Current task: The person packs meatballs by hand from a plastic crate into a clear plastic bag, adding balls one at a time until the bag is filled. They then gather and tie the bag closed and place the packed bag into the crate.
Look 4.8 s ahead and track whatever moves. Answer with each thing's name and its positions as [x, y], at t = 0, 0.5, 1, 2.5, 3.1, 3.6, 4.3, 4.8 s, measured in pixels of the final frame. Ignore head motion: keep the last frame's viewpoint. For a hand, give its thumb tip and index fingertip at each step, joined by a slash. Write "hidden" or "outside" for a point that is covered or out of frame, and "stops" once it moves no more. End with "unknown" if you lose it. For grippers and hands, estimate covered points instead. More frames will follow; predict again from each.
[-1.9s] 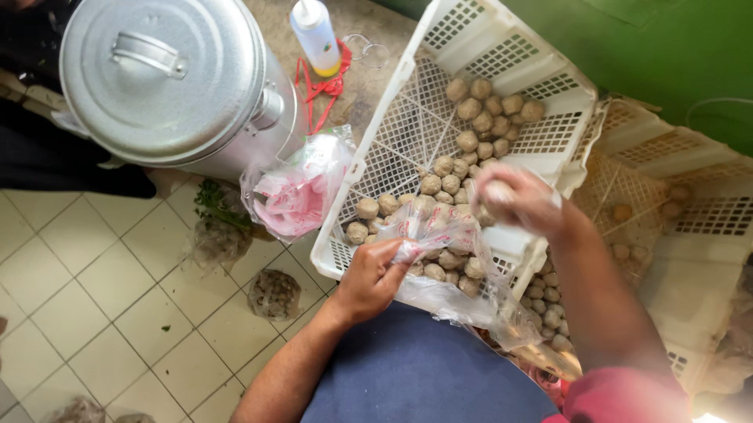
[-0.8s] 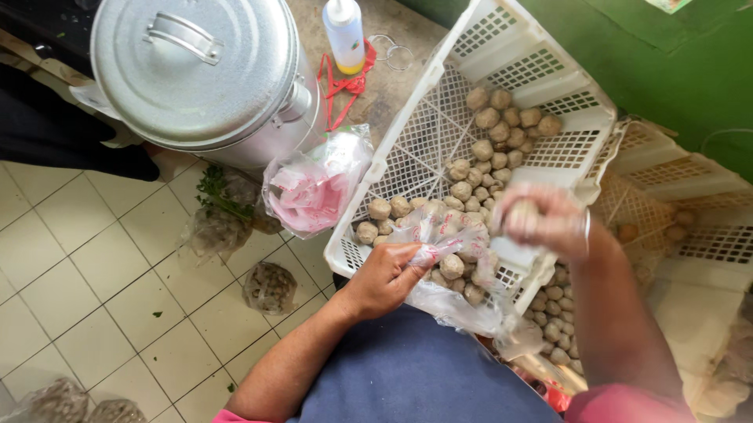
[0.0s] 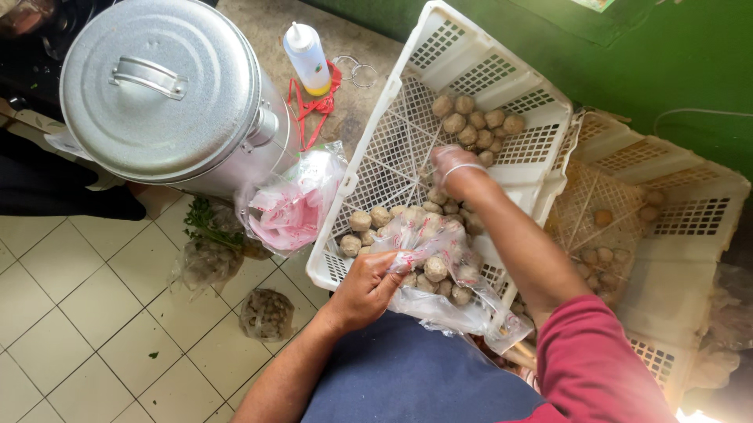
round beige meatball: hidden hidden hidden hidden hidden [389, 216] [448, 272] hidden
left hand: [410, 264]/[419, 254] [402, 252]/[416, 255] [403, 256]/[414, 253] [445, 318]/[456, 288] [420, 265]/[431, 257] [436, 324]/[454, 300] [411, 251]/[427, 252] [397, 193]/[413, 202]
right hand: [435, 177]/[435, 166] [431, 286]/[411, 269] [430, 139]/[438, 136] [399, 206]/[400, 204] [464, 301]/[455, 265] [388, 224]/[399, 199] [441, 289]/[438, 272] [519, 311]/[536, 295]

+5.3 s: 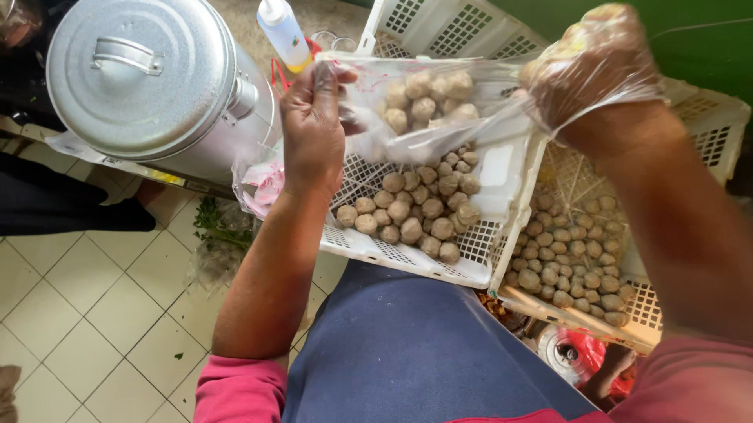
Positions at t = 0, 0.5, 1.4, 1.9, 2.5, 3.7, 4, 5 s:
clear plastic bag of meatballs: [426, 108] [436, 126] [433, 133] stops
left hand: [329, 75]/[350, 80] [379, 129]/[387, 129] [389, 180]/[380, 122] [383, 168]/[379, 117] [373, 159]/[374, 114] [361, 156]/[365, 114] stops
right hand: [513, 90]/[541, 82] [505, 147]/[527, 123] [446, 223]/[444, 215] [436, 220]/[432, 209] [430, 174]/[438, 129] [408, 234]/[407, 222] [431, 230]/[427, 215] [450, 216]/[449, 202]

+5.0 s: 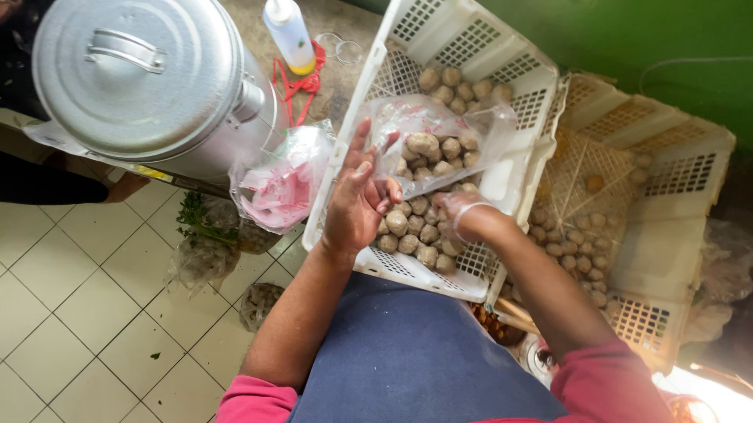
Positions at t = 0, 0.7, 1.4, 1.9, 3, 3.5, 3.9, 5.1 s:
left hand: [365, 164]/[367, 121] [364, 165]/[366, 119] [361, 165]/[366, 119] [366, 168]/[369, 121] [365, 165]/[372, 119] [359, 162]/[371, 122] [357, 161]/[378, 126] [356, 160]/[382, 126]
right hand: [447, 226]/[445, 211] [461, 197]/[458, 196] [436, 201]/[437, 191] [438, 232]/[443, 224] [446, 160]/[429, 154] [443, 231]/[447, 231] [460, 206]/[453, 203] [453, 167]/[441, 178]

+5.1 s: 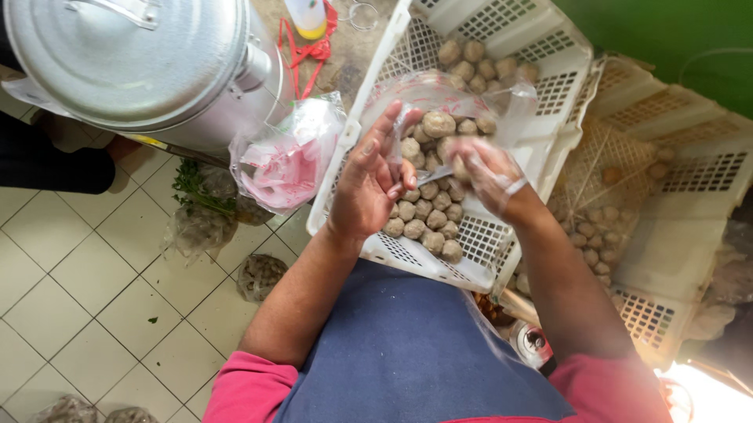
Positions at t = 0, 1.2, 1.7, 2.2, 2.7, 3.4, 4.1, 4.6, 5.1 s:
right hand: [470, 152]/[455, 163] [442, 178]/[440, 136] [438, 232]/[448, 233] [440, 242]/[447, 233] [440, 216]/[438, 217] [445, 133]/[453, 91] [444, 220]/[446, 221] [455, 234]/[450, 225] [442, 134]/[446, 100]

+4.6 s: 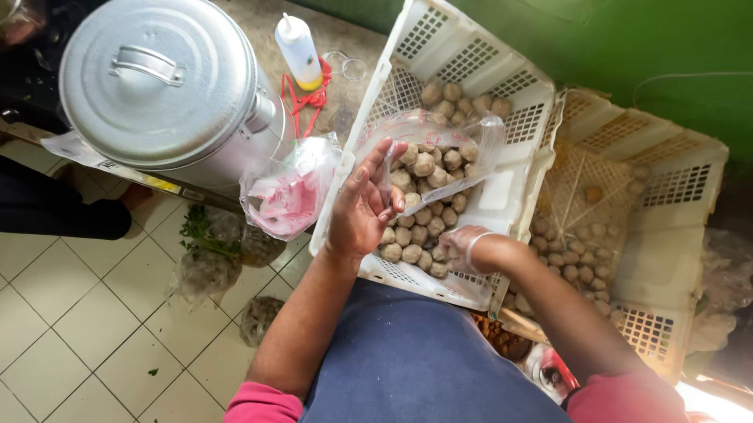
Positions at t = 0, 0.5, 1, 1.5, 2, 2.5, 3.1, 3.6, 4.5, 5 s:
right hand: [452, 258]/[446, 250] [429, 163]/[431, 134] [442, 250]/[442, 253] [431, 238]/[432, 234] [438, 251]/[441, 242] [433, 192]/[433, 185] [419, 240]/[417, 239] [436, 211]/[423, 200] [429, 245]/[429, 234] [461, 149]/[454, 136]

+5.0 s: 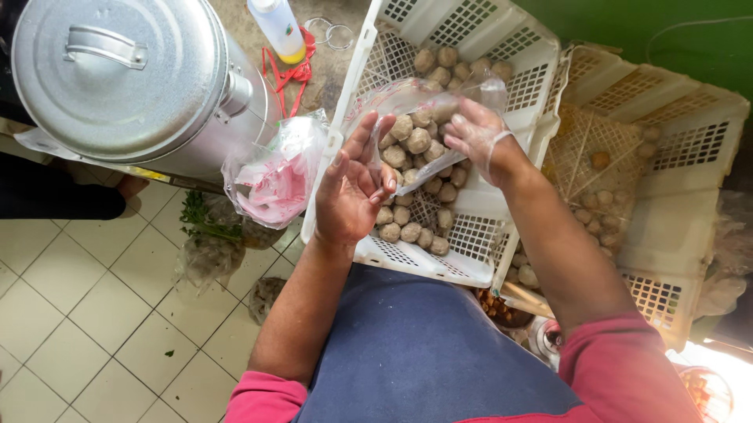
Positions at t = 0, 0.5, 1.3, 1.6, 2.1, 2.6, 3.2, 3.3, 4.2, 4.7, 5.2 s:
clear plastic bag of meatballs: [428, 134] [428, 132] [423, 129] [426, 132] [424, 132] [425, 131] [425, 131] [426, 132] [428, 136] [430, 113] [445, 125]
left hand: [336, 152]/[374, 112] [336, 152]/[373, 113] [339, 149]/[376, 111] [339, 152]/[375, 111] [335, 152]/[372, 113] [337, 151]/[373, 112] [337, 151]/[373, 111] [340, 152]/[373, 112] [336, 155]/[373, 116] [348, 94]/[351, 54] [358, 104]/[375, 69]
right hand: [458, 120]/[451, 106] [447, 205]/[450, 202] [419, 168]/[420, 117] [428, 224]/[405, 197] [444, 213]/[431, 206] [425, 175]/[421, 162] [434, 230]/[436, 227] [446, 222]/[446, 230] [462, 120]/[486, 98] [507, 33]/[501, 51] [522, 81]/[524, 51]

